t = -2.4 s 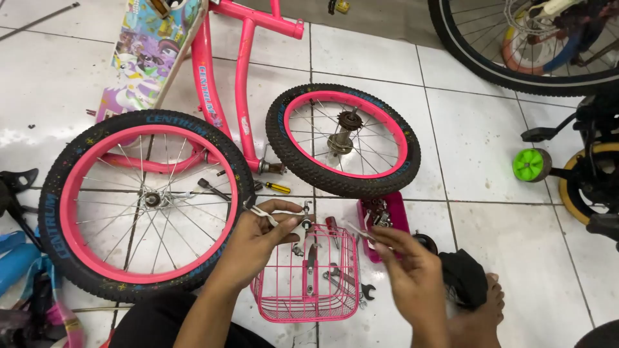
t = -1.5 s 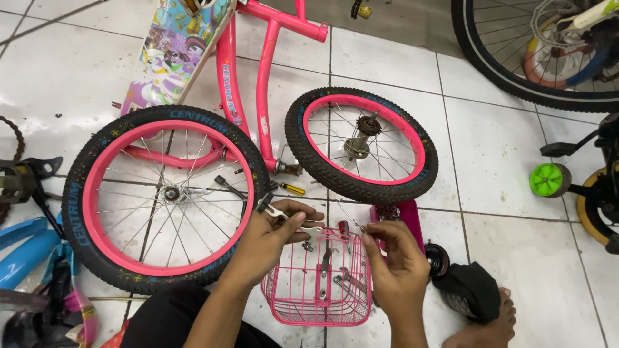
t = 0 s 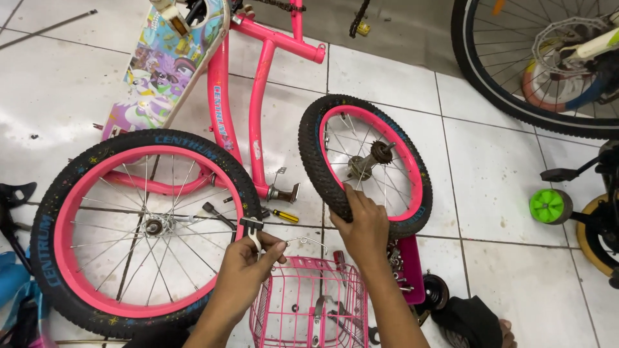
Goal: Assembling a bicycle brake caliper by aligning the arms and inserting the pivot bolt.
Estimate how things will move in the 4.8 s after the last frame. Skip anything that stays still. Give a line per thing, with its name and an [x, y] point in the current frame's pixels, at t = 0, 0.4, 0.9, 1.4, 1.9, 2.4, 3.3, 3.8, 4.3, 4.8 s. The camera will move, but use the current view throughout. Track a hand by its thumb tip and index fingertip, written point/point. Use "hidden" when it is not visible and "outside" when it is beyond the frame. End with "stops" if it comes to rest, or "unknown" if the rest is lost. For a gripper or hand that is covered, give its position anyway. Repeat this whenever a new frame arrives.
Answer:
pink wheel with sprocket: [366, 166] [399, 146] stops
pink wire basket: [309, 305] [309, 305] [309, 305] [309, 305] [309, 305] [309, 305] [331, 195] [322, 194] stops
white brake arm with black pad: [254, 239] [252, 238] [250, 238] [253, 235] [265, 237] [256, 236] [213, 225] [232, 226] [274, 241] [275, 240]
silver pivot bolt: [326, 141] [326, 141] [326, 141] [320, 195] [342, 237] hidden hidden hidden hidden hidden
wire brake spring: [305, 241] [304, 246] [302, 242] [303, 240] [314, 243] [308, 238] [266, 206] hidden hidden hidden
small dark washer: [295, 308] [295, 308] [295, 308] [295, 308] [295, 308] [295, 308] [295, 308] [295, 308] [304, 299] [312, 289]
left hand: [283, 243]/[282, 250] [282, 244]/[281, 248] [280, 244]/[281, 246] [284, 241]/[285, 244] [289, 252]/[291, 247] [285, 240]/[285, 247] [244, 222]/[248, 222] [262, 231]/[264, 228] [301, 250]/[297, 257] [298, 250]/[295, 257]
right hand: [330, 213]/[346, 186] [372, 186]/[389, 162] [323, 153]/[325, 136] [322, 206]/[314, 189] [348, 244]/[333, 227] outside/[315, 302] [378, 162]/[373, 173] [339, 243]/[341, 241] [296, 311]/[298, 310] [307, 295]/[319, 281]

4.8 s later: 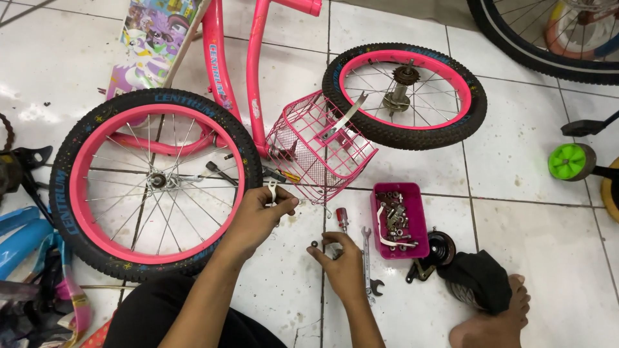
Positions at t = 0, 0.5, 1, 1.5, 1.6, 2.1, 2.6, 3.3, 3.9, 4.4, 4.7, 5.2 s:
white brake arm with black pad: [273, 190] [264, 185] [265, 186] [267, 188] [269, 190] [279, 196] [281, 198] [283, 196] [283, 195] [281, 194] [285, 198] [277, 192]
silver pivot bolt: hidden [321, 247] [334, 239] [324, 252] [327, 251] [364, 242] [362, 253] [358, 243] [361, 240] [342, 251] [349, 246] [362, 237]
wire brake spring: hidden hidden hidden hidden hidden [318, 207] [317, 212] [319, 214] [319, 215] [319, 215] [320, 221] [343, 224]
left hand: [295, 199]/[293, 207] [290, 195]/[285, 200] [291, 195]/[287, 201] [292, 196]/[286, 204] [294, 198]/[287, 206] [300, 203]/[297, 211] [302, 206]/[300, 215] [305, 203]/[300, 212] [303, 202]/[300, 211] [303, 202]/[293, 211] [306, 208]/[302, 215] [281, 200]/[301, 196]
right hand: [309, 248]/[321, 237] [316, 255]/[317, 221] [326, 246]/[319, 239] [314, 249]/[316, 238] [315, 249]/[314, 244] [336, 236]/[348, 221] [329, 242]/[343, 223] [329, 238]/[339, 224] [337, 229]/[341, 222] [323, 240]/[326, 235] [329, 233]/[326, 225] [346, 227]/[340, 228]

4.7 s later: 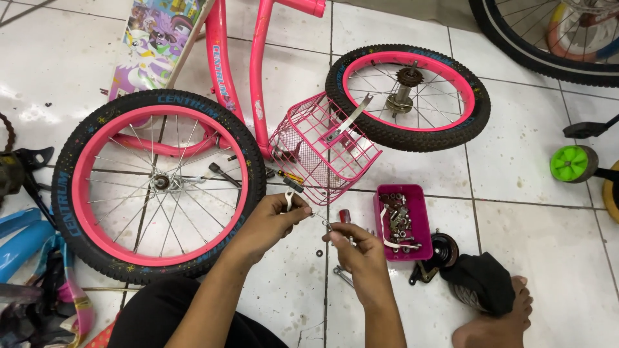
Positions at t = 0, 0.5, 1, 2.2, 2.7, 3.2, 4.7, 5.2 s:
white brake arm with black pad: [289, 199] [281, 194] [278, 191] [297, 208] [296, 210] [297, 215] [312, 219] [302, 227]
silver pivot bolt: [353, 247] [366, 239] [341, 253] [326, 230] [321, 229] [321, 231] [324, 218] [319, 226]
wire brake spring: [324, 222] [346, 225] [334, 233] [327, 263] stops
left hand: [310, 209]/[306, 216] [285, 201]/[305, 197] [286, 193]/[295, 191] [318, 222]/[305, 209] [318, 226]/[307, 215] [318, 228]/[311, 218] [313, 228]/[310, 240] [326, 234]/[307, 246]
right hand: [333, 234]/[330, 226] [350, 228]/[343, 229] [324, 249]/[330, 241] [322, 235]/[325, 223] [317, 236]/[319, 225] [319, 238]/[331, 217] [325, 229]/[340, 216] [326, 233]/[335, 221]

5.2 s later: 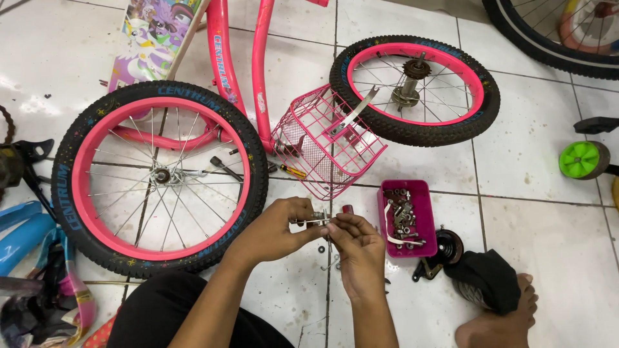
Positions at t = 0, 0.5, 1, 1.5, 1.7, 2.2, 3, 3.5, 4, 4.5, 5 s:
white brake arm with black pad: [306, 221] [304, 210] [302, 213] [305, 219] [306, 215] [291, 207] [302, 227] [305, 230] [301, 227] [300, 221] [298, 217]
silver pivot bolt: [323, 220] [317, 223] [325, 222] [323, 222] [321, 221] [328, 219] [325, 237] [314, 228] [320, 225] [322, 223] [323, 219]
small dark washer: [321, 249] [321, 249] [333, 237] [321, 220] hidden hidden hidden hidden hidden hidden hidden
left hand: [330, 230]/[311, 241] [316, 216]/[316, 213] [318, 219]/[315, 216] [319, 224]/[319, 220] [311, 219]/[323, 200] [312, 209]/[315, 205] [330, 235]/[324, 234] [312, 233]/[315, 232] [318, 232]/[312, 232] [324, 234]/[316, 226] [328, 229]/[320, 224]
right hand: [330, 228]/[340, 216] [323, 251]/[327, 240] [328, 242]/[328, 231] [321, 231]/[322, 221] [322, 231]/[326, 221] [334, 232]/[339, 221] [337, 227]/[338, 220] [318, 234]/[315, 227] [321, 233]/[322, 227] [334, 233]/[336, 218] [336, 232]/[346, 211]

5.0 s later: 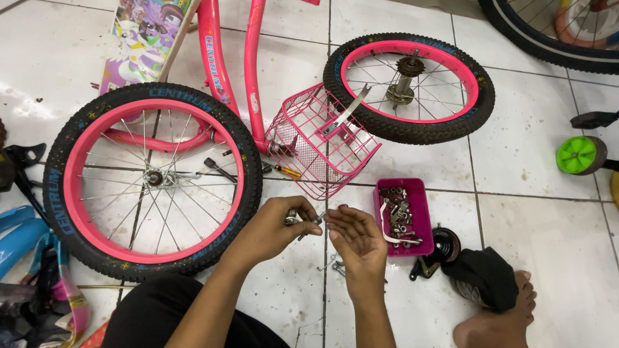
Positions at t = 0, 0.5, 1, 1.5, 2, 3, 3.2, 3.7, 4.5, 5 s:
white brake arm with black pad: [292, 217] [291, 214] [293, 199] [292, 201] [293, 212] [300, 218] [297, 214] [293, 204] [300, 208] [301, 208]
silver pivot bolt: [318, 219] [322, 211] [315, 231] [314, 231] [309, 234] [316, 236] [313, 232] [314, 223] [314, 234] [317, 237]
wire brake spring: [336, 250] [336, 250] [336, 250] [336, 250] [336, 250] [336, 250] [336, 250] [333, 239] [320, 215] [322, 216]
left hand: [323, 229]/[314, 224] [324, 217]/[317, 215] [307, 203]/[303, 204] [304, 206]/[299, 205] [316, 220]/[310, 210] [318, 233]/[313, 216] [319, 225]/[309, 209] [318, 217]/[307, 202] [326, 227]/[313, 211] [326, 225]/[317, 210]
right hand: [331, 232]/[341, 211] [313, 230]/[317, 214] [316, 241]/[316, 224] [313, 241]/[314, 225] [310, 237]/[308, 223] [393, 239]/[398, 225] [338, 253]/[343, 246] [336, 248]/[340, 235] [327, 219]/[335, 218] [327, 219]/[334, 215]

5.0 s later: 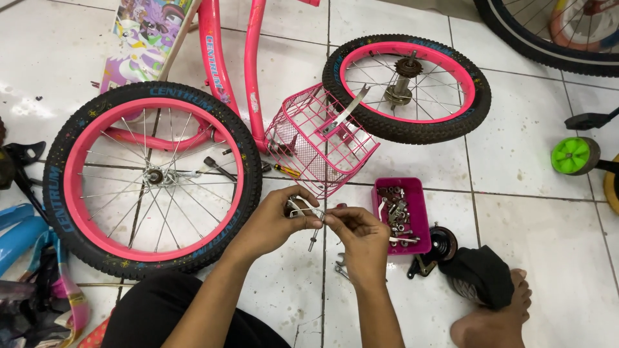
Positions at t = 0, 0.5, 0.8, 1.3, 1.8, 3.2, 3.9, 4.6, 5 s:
white brake arm with black pad: [300, 207] [295, 207] [294, 209] [296, 208] [300, 206] [309, 211] [307, 208] [291, 198] [291, 198]
silver pivot bolt: [315, 235] [316, 233] [314, 233] [319, 215] [325, 212] [326, 222] [321, 213] [307, 215] [307, 216]
wire brake spring: [320, 215] [320, 213] [321, 213] [319, 205] hidden [328, 208] [325, 208] [311, 202] [312, 204]
left hand: [324, 224]/[316, 208] [326, 216]/[318, 207] [327, 219]/[323, 212] [327, 213]/[326, 204] [303, 193]/[322, 188] [322, 214]/[332, 205] [311, 210]/[323, 205] [298, 202]/[307, 196] [298, 204]/[307, 197]
right hand: [325, 218]/[332, 214] [329, 222]/[336, 218] [326, 223]/[335, 210] [312, 230]/[321, 205] [324, 225]/[328, 216] [324, 219]/[329, 219] [317, 220]/[336, 209] [343, 244]/[345, 227] [356, 244]/[354, 232]

